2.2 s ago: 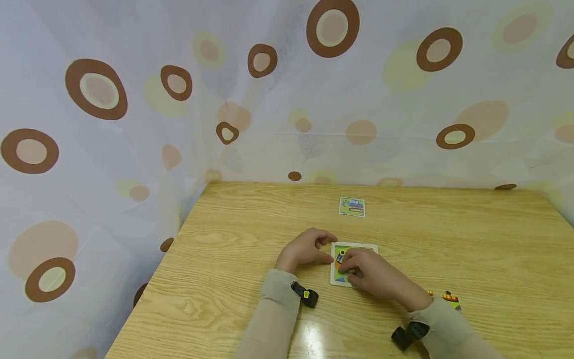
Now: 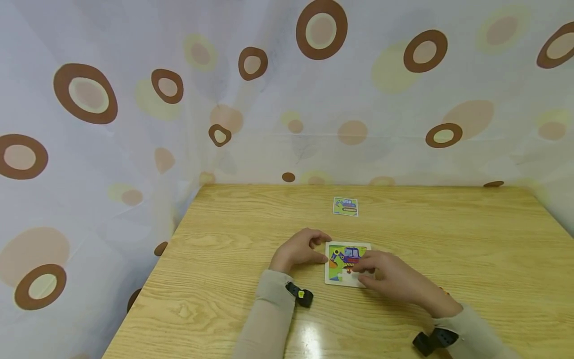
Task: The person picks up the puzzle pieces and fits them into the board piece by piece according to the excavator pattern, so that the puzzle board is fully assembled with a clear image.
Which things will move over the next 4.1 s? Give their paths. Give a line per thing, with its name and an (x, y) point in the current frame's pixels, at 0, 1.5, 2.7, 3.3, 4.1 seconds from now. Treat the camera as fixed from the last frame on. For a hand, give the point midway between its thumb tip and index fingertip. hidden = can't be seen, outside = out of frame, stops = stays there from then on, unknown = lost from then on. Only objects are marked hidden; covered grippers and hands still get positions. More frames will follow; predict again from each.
green puzzle piece with left end of track: (421, 290) (421, 290) (415, 289) (402, 277) (369, 272)
right hand: (358, 272) (411, 282) (409, 285) (399, 276) (372, 273)

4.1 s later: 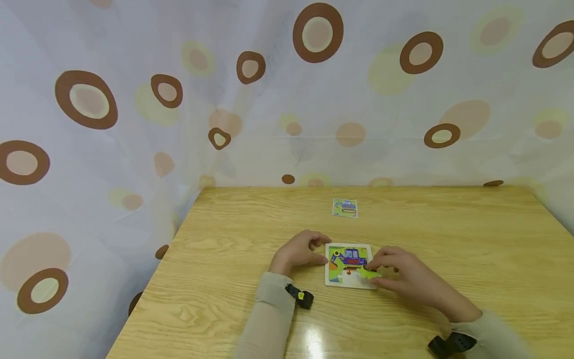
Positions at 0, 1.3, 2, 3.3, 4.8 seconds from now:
green puzzle piece with left end of track: (369, 272) (350, 275) stops
right hand: (371, 273) (350, 275) (351, 273) (353, 274) (376, 275)

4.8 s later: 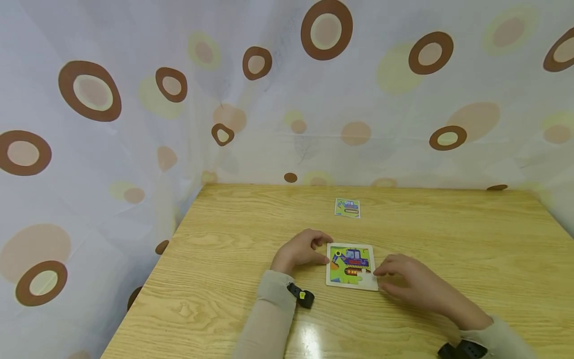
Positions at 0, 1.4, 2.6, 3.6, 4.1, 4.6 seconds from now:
green puzzle piece with right end of track: (443, 295) (443, 295) (444, 301) (415, 289) (398, 284) (381, 282)
right hand: (379, 277) (433, 294) (439, 298) (412, 284) (396, 278) (382, 278)

